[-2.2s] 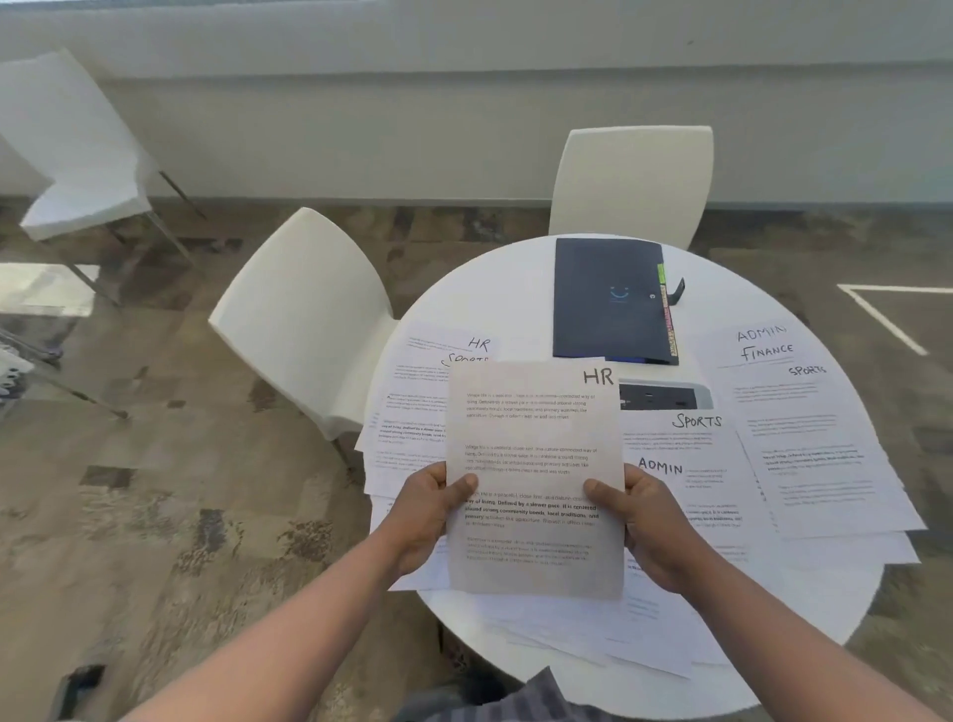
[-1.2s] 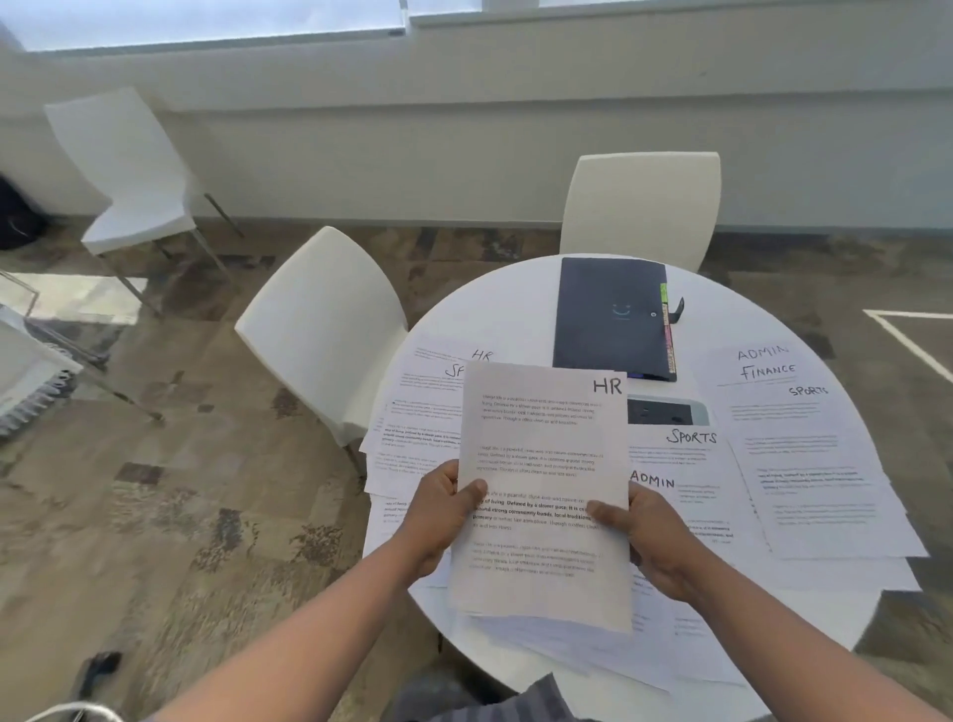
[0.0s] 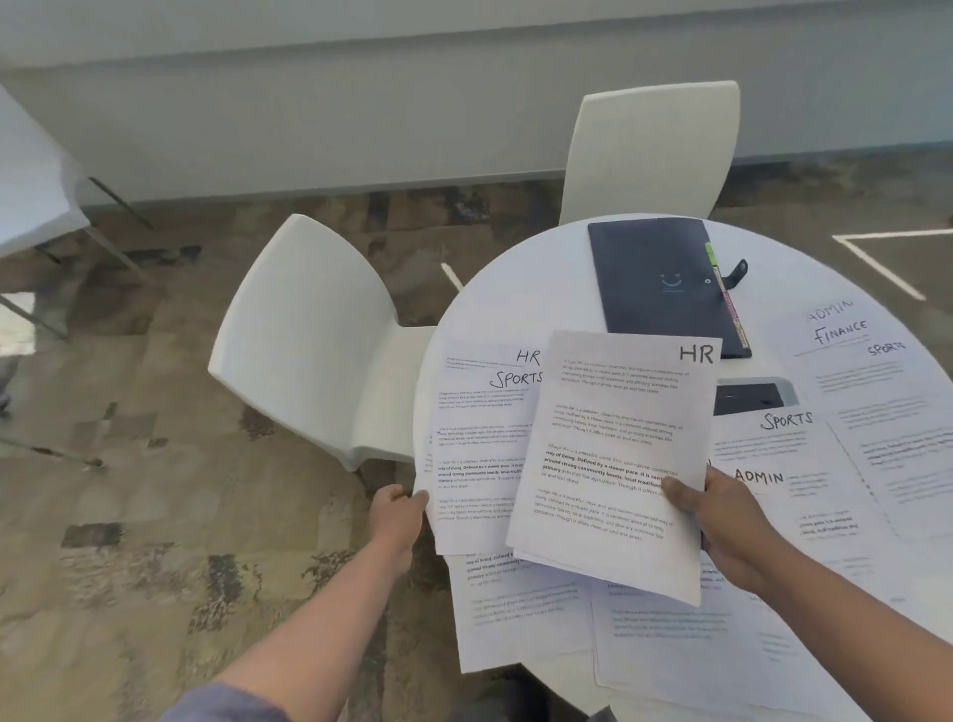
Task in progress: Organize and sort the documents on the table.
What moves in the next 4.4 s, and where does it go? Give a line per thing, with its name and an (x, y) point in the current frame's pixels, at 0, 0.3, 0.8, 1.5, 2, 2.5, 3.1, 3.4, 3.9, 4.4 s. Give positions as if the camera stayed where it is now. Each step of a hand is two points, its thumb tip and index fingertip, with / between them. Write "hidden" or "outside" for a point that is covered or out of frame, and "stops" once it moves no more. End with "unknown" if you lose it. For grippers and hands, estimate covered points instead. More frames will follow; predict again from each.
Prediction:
stack of HR papers: (616, 462) (618, 466) (666, 483) (726, 532) (831, 474) (849, 555) (781, 582) (780, 542) (803, 575) (783, 574)
sheet labelled HR: (491, 359) (490, 355) (479, 385) (642, 423) (696, 489) (679, 531) (723, 547) (727, 518) (744, 551) (730, 554)
left hand: (422, 496)/(402, 491) (424, 481)/(425, 481) (433, 431)/(439, 441) (639, 446)/(639, 454) (654, 589)/(639, 563) (671, 563)/(654, 535) (704, 582)/(687, 547) (705, 581)/(701, 546) (705, 576)/(722, 546) (693, 592)/(712, 569)
right hand: (666, 482)/(659, 468) (671, 488)/(663, 477) (723, 499)/(712, 492) (788, 547)/(769, 531) (811, 519)/(793, 502) (840, 552)/(798, 545) (857, 562)/(829, 549) (867, 576)/(849, 557) (861, 568)/(861, 564) (845, 563)/(845, 556)

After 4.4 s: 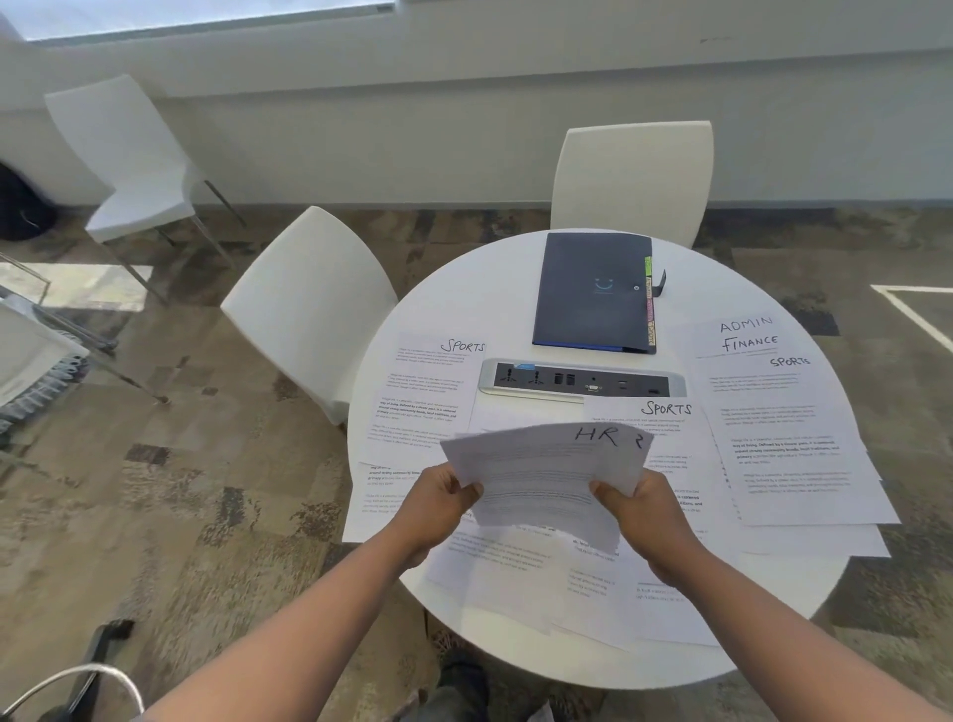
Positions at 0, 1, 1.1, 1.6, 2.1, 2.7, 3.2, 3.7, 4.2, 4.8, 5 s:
stack of HR papers: (543, 479) (527, 409) (530, 406) (560, 464) (561, 485) (561, 493) (562, 495) (551, 499) (547, 404) (535, 464) (534, 491)
sheet labelled HR: (541, 481) (522, 411) (525, 408) (560, 467) (561, 487) (561, 494) (562, 496) (551, 502) (542, 407) (531, 463) (530, 490)
left hand: (478, 485)/(494, 469) (491, 454)/(489, 433) (488, 461)/(486, 445) (455, 459)/(463, 440) (471, 499)/(486, 486) (469, 503)/(481, 491) (472, 514)/(483, 500) (455, 479)/(466, 474) (493, 446)/(488, 430) (471, 472)/(482, 460) (473, 491)/(486, 481)
right hand: (594, 478)/(586, 467) (583, 485)/(579, 463) (604, 477)/(601, 454) (657, 474)/(645, 465) (647, 510)/(626, 496) (655, 509)/(634, 512) (654, 523)/(637, 521) (648, 518)/(647, 539) (611, 485)/(608, 460) (614, 496)/(602, 482) (597, 510)/(583, 500)

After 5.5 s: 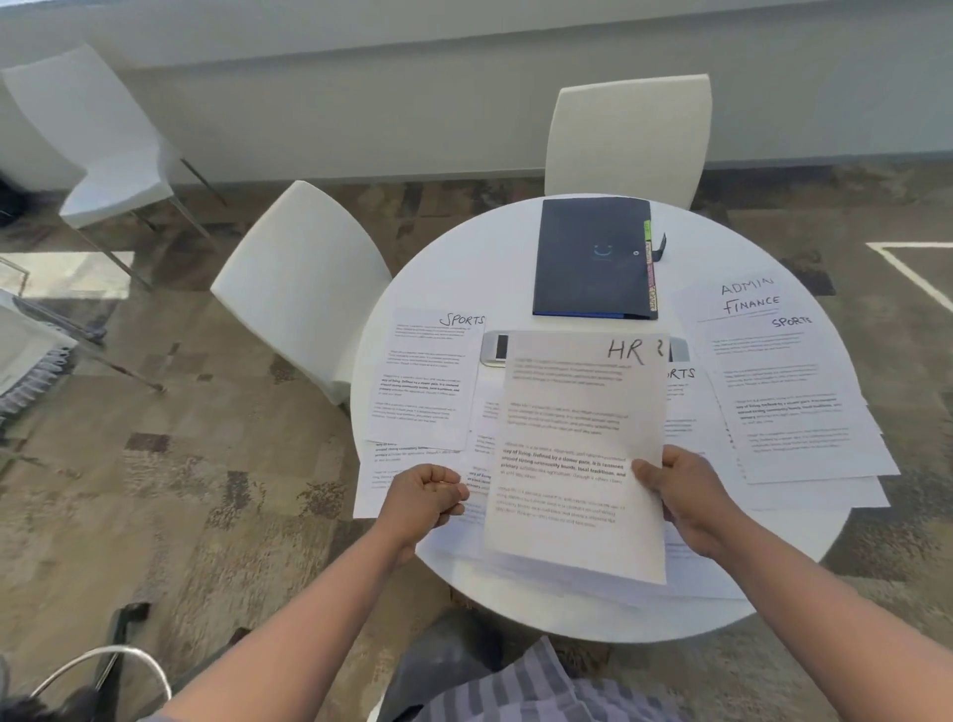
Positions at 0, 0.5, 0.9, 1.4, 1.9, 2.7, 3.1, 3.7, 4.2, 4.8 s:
stack of HR papers: (578, 451) (542, 390) (535, 397) (531, 399) (538, 392) (548, 398) (539, 398) (625, 442) (689, 486) (644, 457)
sheet labelled HR: (573, 451) (538, 390) (532, 397) (527, 399) (535, 392) (545, 398) (535, 398) (621, 441) (685, 485) (640, 457)
sheet labelled SPORTS: (424, 378) (424, 378) (424, 378) (405, 370) (397, 346) (424, 316) stops
sheet labelled ADMIN: (511, 526) (511, 526) (511, 526) (511, 526) (511, 526) (511, 526) (511, 526) (511, 526) (511, 526) (469, 465)
left hand: (459, 493)/(452, 485) (384, 447)/(366, 435) (390, 421)/(356, 421) (363, 419)/(355, 418) (335, 371)/(339, 370) (341, 350)/(330, 348) (398, 433)/(359, 424) (438, 484)/(414, 470) (486, 527)/(455, 512) (402, 505)/(412, 512)
right hand: (633, 462)/(624, 456) (587, 410)/(580, 402) (578, 414)/(573, 406) (569, 413)/(562, 405) (577, 411)/(573, 401) (587, 417)/(580, 409) (581, 418)/(573, 409) (678, 462)/(669, 453) (751, 507)/(738, 498) (698, 475)/(688, 471)

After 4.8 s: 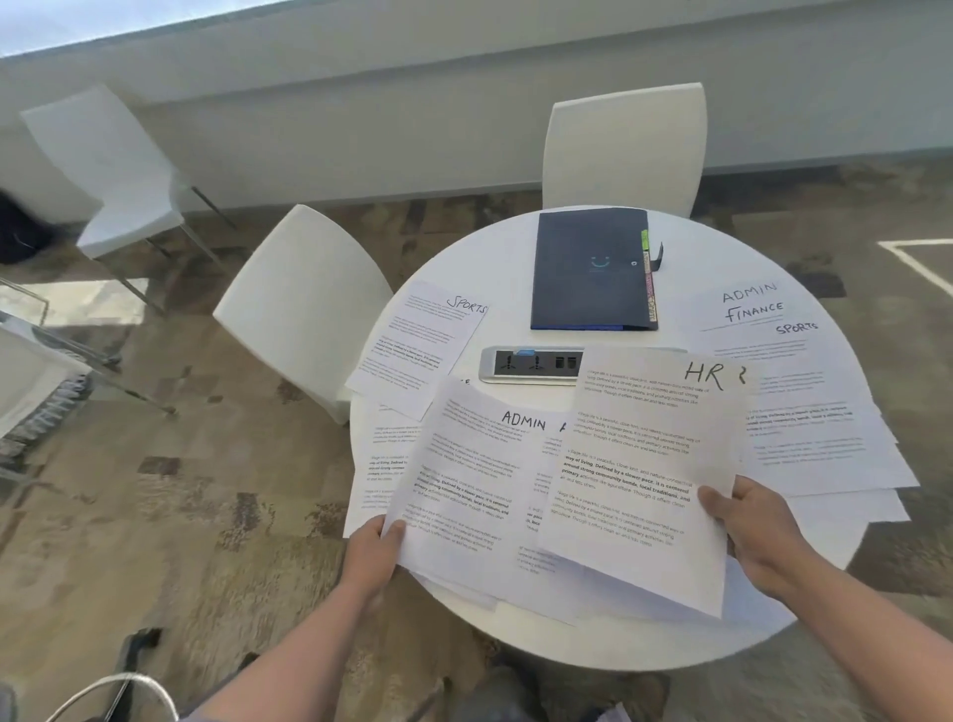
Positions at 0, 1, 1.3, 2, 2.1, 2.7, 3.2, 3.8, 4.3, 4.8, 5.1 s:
stack of HR papers: (645, 473) (595, 471) (586, 470) (593, 456) (605, 461) (677, 512) (731, 511) (711, 494) (646, 473) (628, 485) (661, 500)
sheet labelled HR: (640, 473) (591, 471) (582, 470) (589, 456) (601, 461) (672, 511) (726, 510) (706, 494) (642, 473) (624, 484) (656, 499)
sheet labelled ADMIN: (469, 484) (452, 499) (414, 462) (400, 420) (402, 420) (418, 363) stops
sheet labelled ADMIN: (539, 514) (539, 514) (539, 514) (539, 514) (539, 514) (539, 514) (602, 507) (564, 497) (408, 459) (406, 454) (405, 452)
left hand: (399, 527)/(410, 534) (376, 535)/(376, 526) (341, 508)/(345, 505) (326, 445)/(321, 435) (338, 440)/(330, 430) (513, 528)/(492, 508) (538, 570)/(478, 536) (470, 546)/(477, 545) (348, 517)/(357, 511) (345, 499)/(349, 491) (383, 483)/(350, 468)
right hand: (701, 491)/(691, 487) (645, 494)/(637, 484) (641, 489)/(633, 481) (646, 477)/(638, 474) (659, 482)/(651, 481) (740, 527)/(732, 525) (801, 531)/(791, 524) (778, 510)/(769, 508) (706, 489)/(698, 486) (687, 506)/(679, 504) (722, 523)/(714, 517)

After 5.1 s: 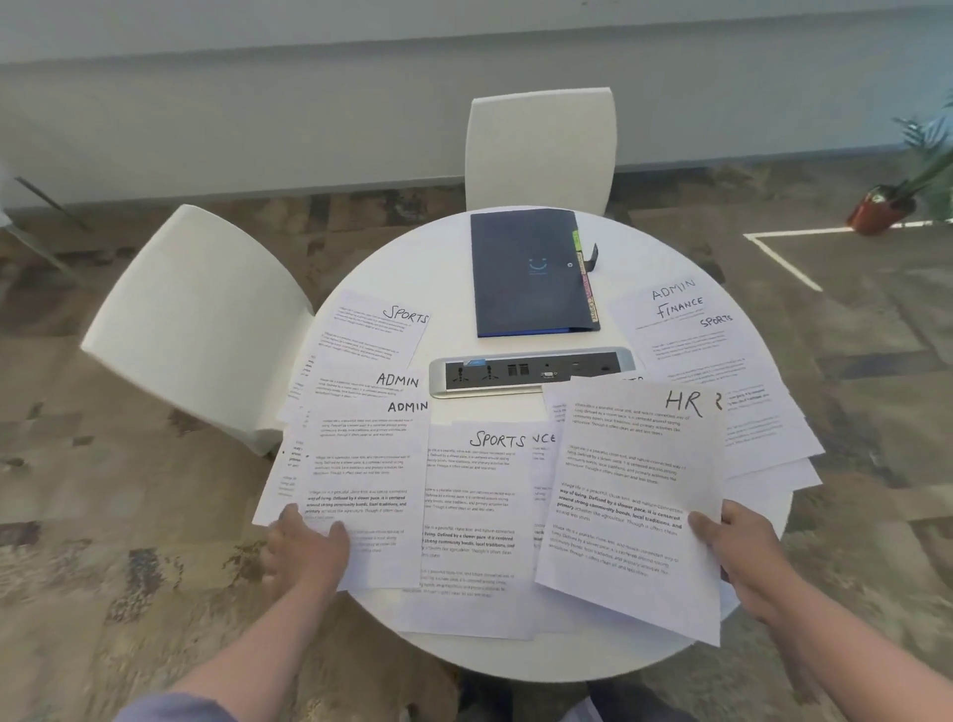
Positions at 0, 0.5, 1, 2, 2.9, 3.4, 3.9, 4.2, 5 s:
stack of HR papers: (634, 502) (723, 516) (771, 511) (731, 486) (672, 488) (697, 478) (715, 485) (723, 510) (737, 549)
sheet labelled HR: (630, 502) (718, 516) (766, 511) (727, 486) (668, 489) (693, 478) (711, 485) (718, 510) (732, 548)
sheet labelled SPORTS: (558, 402) (558, 402) (558, 402) (558, 402) (570, 506) (556, 487) (486, 548) (490, 547) (565, 645)
left hand: (340, 529)/(296, 517) (576, 545)/(541, 523) (644, 544)/(571, 536) (594, 438)/(548, 426) (583, 410)/(575, 411) (542, 436)/(547, 439) (456, 516)/(455, 498) (454, 513)/(464, 503) (558, 502)/(521, 477)
right hand: (694, 517)/(686, 512) (793, 532)/(781, 527) (834, 523)/(821, 516) (784, 493)/(773, 488) (724, 494)/(714, 491) (748, 483)/(738, 477) (774, 495)/(762, 489) (785, 520)/(771, 512) (802, 561)/(787, 553)

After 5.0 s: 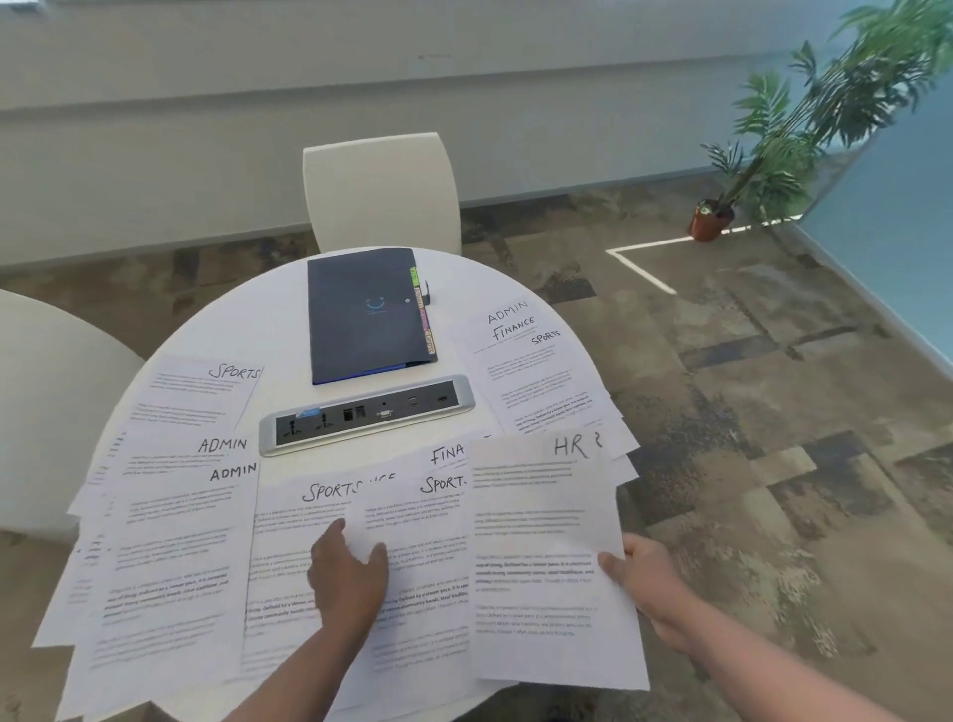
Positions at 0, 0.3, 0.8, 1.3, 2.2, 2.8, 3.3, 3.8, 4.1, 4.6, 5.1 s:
stack of HR papers: (551, 558) (533, 549) (496, 543) (466, 536) (442, 492) (450, 496) (439, 510) (440, 524) (439, 532) (452, 518) (454, 519)
sheet labelled HR: (546, 558) (529, 550) (491, 544) (462, 536) (438, 493) (447, 497) (435, 511) (436, 525) (436, 534) (449, 520) (451, 521)
sheet labelled SPORTS: (548, 395) (548, 395) (548, 395) (548, 395) (568, 384) (565, 398) (564, 408) (570, 401) (569, 401) (580, 397) (580, 401)
left hand: (380, 547)/(346, 527) (467, 549)/(462, 552) (445, 572)/(443, 559) (422, 553)/(420, 539) (413, 523)/(409, 514) (421, 529)/(416, 517) (413, 545)/(408, 534) (413, 560)/(408, 545) (413, 569)/(406, 556) (423, 553)/(417, 541) (425, 553)/(419, 541)
right hand: (604, 558)/(592, 553) (588, 543)/(574, 537) (550, 524)/(536, 517) (572, 491)/(567, 489) (652, 423)/(644, 422) (652, 428)/(645, 431) (608, 406)/(627, 388) (627, 406)/(628, 404) (603, 399)/(612, 399) (630, 397)/(623, 397) (622, 410)/(616, 411)

